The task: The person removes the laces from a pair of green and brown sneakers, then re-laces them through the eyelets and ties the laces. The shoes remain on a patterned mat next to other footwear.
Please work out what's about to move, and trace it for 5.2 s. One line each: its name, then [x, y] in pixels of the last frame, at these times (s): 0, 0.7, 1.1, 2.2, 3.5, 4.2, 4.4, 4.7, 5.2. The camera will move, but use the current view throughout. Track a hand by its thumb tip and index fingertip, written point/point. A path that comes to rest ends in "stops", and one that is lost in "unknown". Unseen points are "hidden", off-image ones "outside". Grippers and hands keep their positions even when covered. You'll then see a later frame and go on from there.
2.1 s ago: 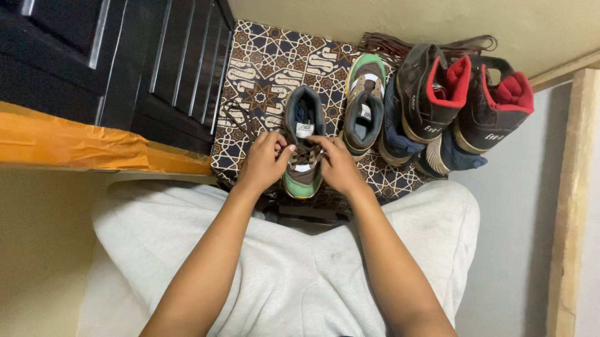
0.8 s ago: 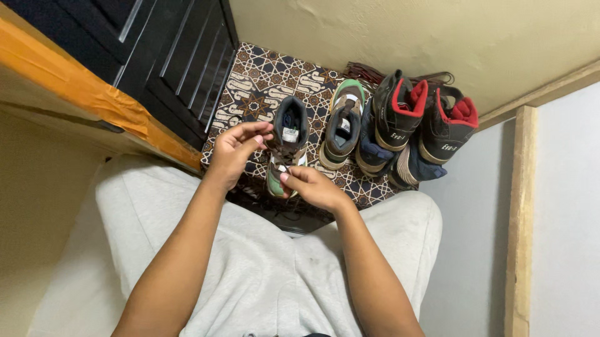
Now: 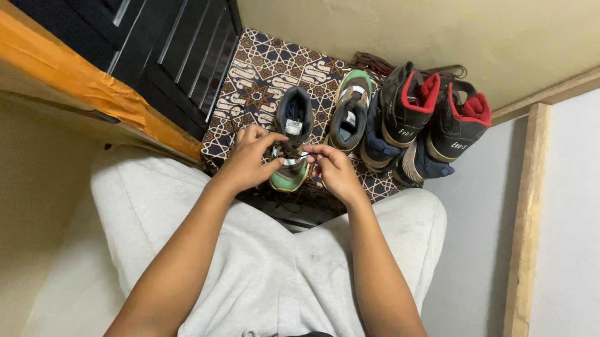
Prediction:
green and brown sneaker: [292, 139] [292, 139] [292, 139] [288, 135] [290, 133] [290, 132] [290, 131] [289, 124] [294, 134]
dark brown shoelace: [290, 151] [294, 155] [287, 151] [299, 154] [300, 151] [301, 153] [304, 154] [297, 153] [299, 142]
left hand: [282, 163]/[284, 140] [291, 163]/[290, 162] [281, 138]/[281, 137] [297, 138]/[296, 137] [296, 140]/[296, 136] [300, 143]/[301, 137] [300, 152]/[300, 136] [295, 144]/[294, 126] [275, 154]/[272, 132]
right hand: [316, 157]/[303, 149] [303, 154]/[305, 156] [297, 146]/[311, 149] [310, 148]/[305, 155] [306, 146]/[304, 153] [311, 145]/[306, 149] [310, 149]/[311, 152] [314, 164]/[315, 174] [376, 141]/[371, 148]

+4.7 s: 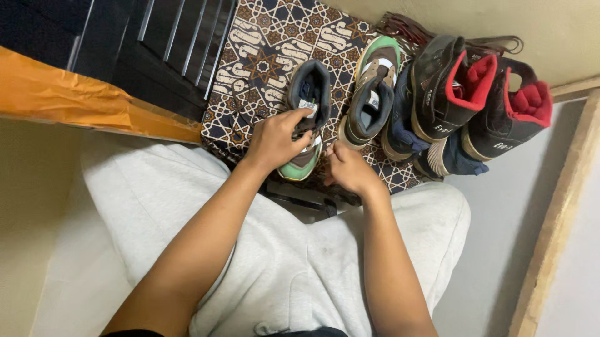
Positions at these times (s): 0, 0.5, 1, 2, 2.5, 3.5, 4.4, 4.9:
green and brown sneaker: [305, 121] [310, 128] [309, 141] [309, 141] [309, 141] [309, 138] [305, 136] [302, 136]
dark brown shoelace: [311, 139] [315, 135] [307, 132] [309, 136] [310, 144] [308, 145] [297, 143] [295, 142]
left hand: [310, 132]/[309, 111] [287, 139]/[283, 113] [277, 128]/[274, 123] [275, 112]/[271, 111] [282, 118]/[277, 115] [304, 130]/[287, 124] [291, 129]/[289, 125] [290, 131]/[290, 127]
right hand: [329, 153]/[330, 163] [409, 140]/[402, 147] [397, 130]/[389, 139] [419, 135]/[409, 150] [412, 134]/[401, 147] [362, 145]/[363, 136] [303, 133]/[304, 129] [302, 131]/[304, 129]

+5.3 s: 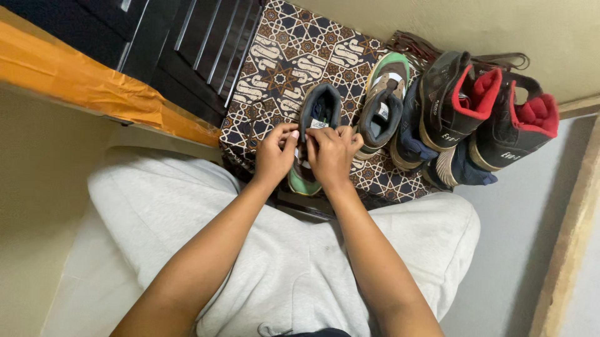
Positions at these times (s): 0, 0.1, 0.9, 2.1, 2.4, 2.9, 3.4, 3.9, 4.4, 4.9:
left hand: [297, 135]/[297, 130] [297, 135]/[297, 128] [254, 110]/[254, 110] [277, 113]/[276, 112] [239, 94]/[232, 85] [293, 125]/[292, 119] [294, 126]/[278, 104] [300, 146]/[296, 123] [303, 145]/[306, 134] [257, 105]/[260, 102]
right hand: [308, 137]/[309, 132] [309, 138]/[309, 132] [315, 155]/[321, 132] [336, 162]/[333, 130] [327, 157]/[329, 133] [325, 148]/[331, 131] [327, 151]/[332, 131] [313, 158]/[321, 150] [287, 172]/[291, 168] [343, 151]/[336, 157]

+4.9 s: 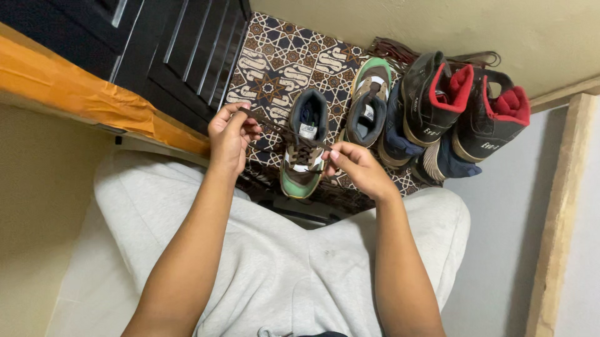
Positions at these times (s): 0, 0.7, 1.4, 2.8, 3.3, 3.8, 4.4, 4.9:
dark brown shoelace: [299, 148] [305, 151] [305, 150] [310, 155] [311, 154] stops
left hand: [246, 111]/[248, 108] [282, 134]/[281, 111] [306, 136]/[304, 132] [312, 142]/[314, 138] [311, 143]/[315, 138] [312, 143]/[317, 137] [309, 154]/[303, 115] [301, 162]/[286, 124]
right hand: [330, 152]/[324, 157] [334, 147]/[335, 132] [313, 144]/[324, 147] [316, 146]/[322, 146] [315, 148]/[321, 143] [319, 147]/[323, 146] [325, 149]/[328, 152] [355, 145]/[354, 154]

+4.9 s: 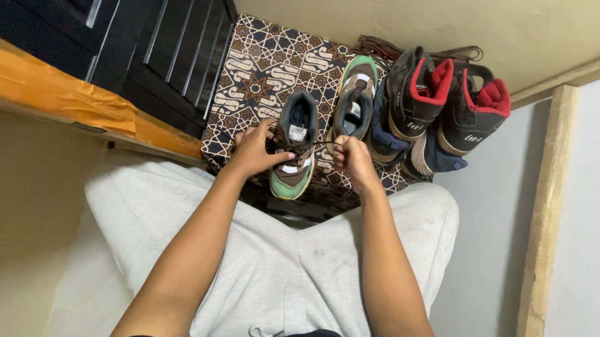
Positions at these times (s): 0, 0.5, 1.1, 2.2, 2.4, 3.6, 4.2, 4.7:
dark brown shoelace: [302, 148] [301, 149] [296, 152] [296, 154] [296, 154] [301, 151] [291, 147] [290, 152]
left hand: [292, 160]/[276, 123] [290, 160]/[269, 139] [277, 131]/[264, 132] [283, 140]/[277, 132] [282, 141]/[275, 139] [291, 146]/[291, 141] [268, 126]/[264, 119] [263, 133]/[261, 125]
right hand: [344, 142]/[343, 150] [352, 132]/[347, 140] [320, 155]/[327, 151] [315, 151]/[321, 150] [321, 144]/[324, 146] [346, 140]/[345, 151] [346, 135]/[348, 139] [355, 130]/[347, 121]

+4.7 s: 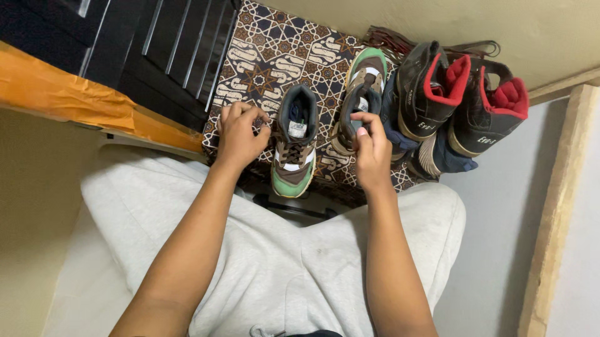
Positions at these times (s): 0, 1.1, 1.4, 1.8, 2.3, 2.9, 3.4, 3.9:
dark brown shoelace: [294, 150] [293, 150] [287, 150] [284, 148] [283, 146] [286, 155] [289, 152] [293, 151]
left hand: [267, 129]/[265, 121] [280, 133]/[278, 128] [281, 135]/[279, 129] [282, 135]/[280, 128] [282, 137]/[278, 130] [269, 128]/[269, 129] [220, 100]/[222, 101] [266, 127]/[261, 125]
right hand: [363, 129]/[354, 118] [313, 148]/[311, 139] [292, 133]/[292, 128] [287, 133]/[288, 129] [287, 132]/[282, 111] [301, 151]/[302, 127] [303, 166]/[317, 131] [317, 157]/[322, 146]

